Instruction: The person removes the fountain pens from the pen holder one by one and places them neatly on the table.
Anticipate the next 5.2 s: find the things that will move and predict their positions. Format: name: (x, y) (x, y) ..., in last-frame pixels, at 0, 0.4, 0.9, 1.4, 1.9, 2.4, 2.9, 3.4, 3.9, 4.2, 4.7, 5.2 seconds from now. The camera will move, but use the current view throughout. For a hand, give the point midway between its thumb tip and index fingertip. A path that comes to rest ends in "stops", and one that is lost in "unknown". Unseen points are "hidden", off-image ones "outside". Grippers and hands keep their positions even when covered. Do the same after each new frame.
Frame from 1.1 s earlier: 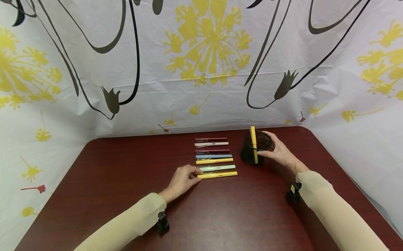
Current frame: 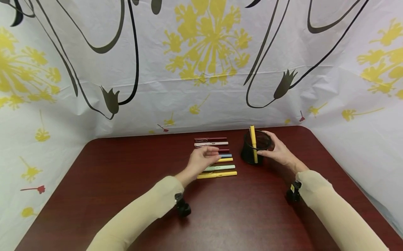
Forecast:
yellow fountain pen: (254, 144) (254, 144) (254, 144) (254, 145) (254, 144) (254, 145) (256, 144) (256, 144) (256, 141) (253, 132) (234, 136) (222, 170)
left hand: (224, 154) (244, 135) (254, 129) (255, 127) (257, 126) (258, 127) (259, 127) (260, 128) (257, 127) (249, 118) (222, 135) (210, 168)

